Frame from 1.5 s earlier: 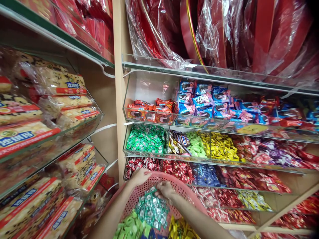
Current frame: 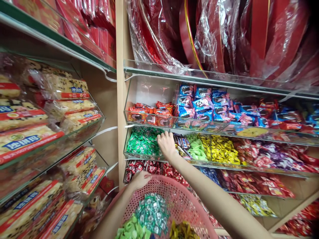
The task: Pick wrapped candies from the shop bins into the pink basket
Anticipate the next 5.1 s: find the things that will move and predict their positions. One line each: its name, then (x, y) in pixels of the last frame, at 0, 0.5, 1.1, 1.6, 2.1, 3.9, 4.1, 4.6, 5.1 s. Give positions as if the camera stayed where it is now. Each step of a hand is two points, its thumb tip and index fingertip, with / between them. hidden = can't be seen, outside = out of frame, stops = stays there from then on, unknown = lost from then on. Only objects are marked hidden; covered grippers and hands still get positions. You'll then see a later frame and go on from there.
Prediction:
green wrapped candy: hidden hidden hidden (152, 165) (152, 183) hidden hidden hidden hidden
right hand: (160, 140)/(159, 140) (161, 142)/(159, 143) (160, 142)/(159, 144) (158, 174)/(152, 171) (157, 187)/(155, 189) (136, 147)/(137, 148) (133, 148)/(134, 150) (133, 148)/(133, 150) (143, 141)/(145, 145)

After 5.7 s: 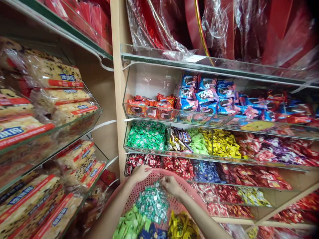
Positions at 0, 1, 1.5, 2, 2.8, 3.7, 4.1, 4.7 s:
right hand: (159, 182)/(164, 185) (158, 187)/(160, 191) (158, 185)/(160, 190) (159, 189)/(160, 192) (157, 184)/(161, 190) (135, 140)/(137, 143) (136, 140)/(136, 142) (150, 137)/(149, 138)

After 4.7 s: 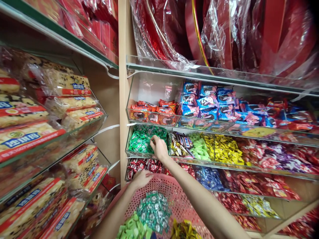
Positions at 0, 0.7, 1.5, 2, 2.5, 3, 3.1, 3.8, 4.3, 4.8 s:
pink plastic basket: (159, 214) (159, 218) (158, 217) (159, 215) (160, 213) (159, 207) (159, 207) (159, 207) (159, 209) (159, 211)
green wrapped candy: (152, 140) (149, 178) hidden hidden hidden hidden hidden hidden hidden hidden
right hand: (151, 142)/(150, 143) (155, 184)/(153, 187) (157, 193)/(155, 196) (160, 190)/(158, 188) (147, 147)/(144, 146) (138, 141)/(141, 145) (138, 140)/(141, 145) (139, 142)/(140, 144) (149, 142)/(149, 145) (152, 137)/(152, 141)

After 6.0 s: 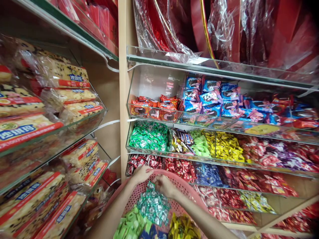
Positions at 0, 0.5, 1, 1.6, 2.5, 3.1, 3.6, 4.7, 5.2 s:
green wrapped candy: hidden hidden hidden hidden (149, 141) (150, 141) (147, 172) hidden hidden

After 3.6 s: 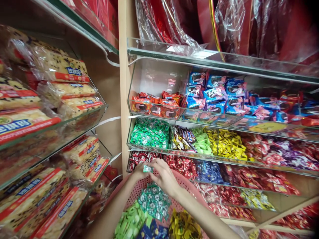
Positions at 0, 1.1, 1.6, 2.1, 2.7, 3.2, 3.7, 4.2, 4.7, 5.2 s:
pink plastic basket: (159, 208) (158, 205) (159, 204) (160, 203) (160, 200) (160, 199) (159, 200) (159, 202) (159, 204) (159, 205)
green wrapped candy: hidden hidden hidden hidden hidden (158, 136) (159, 146) (160, 149) (162, 156) hidden
right hand: (150, 173)/(146, 166) (148, 188)/(145, 186) (149, 181)/(149, 180) (159, 132)/(159, 131) (159, 132)/(159, 129) (160, 140)/(159, 134) (163, 152)/(161, 139) (164, 154)/(162, 143) (165, 163)/(164, 151) (155, 187)/(152, 186)

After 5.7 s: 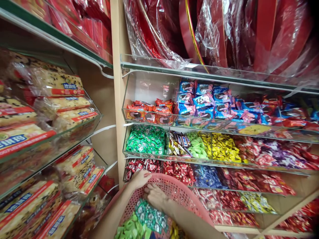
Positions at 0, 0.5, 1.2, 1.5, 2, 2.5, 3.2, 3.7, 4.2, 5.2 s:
pink plastic basket: (158, 214) (158, 214) (158, 210) (158, 211) (157, 212) (157, 219) (158, 214) (157, 208) (157, 205) (157, 214)
green wrapped candy: hidden hidden hidden (145, 141) (155, 158) (152, 189) hidden hidden hidden hidden
right hand: (146, 199)/(147, 201) (139, 153)/(142, 154) (135, 147)/(137, 148) (143, 141)/(142, 142) (160, 160)/(161, 160) (154, 190)/(157, 188) (151, 196)/(146, 195) (138, 142)/(137, 141) (128, 144)/(130, 144) (161, 165)/(163, 167)

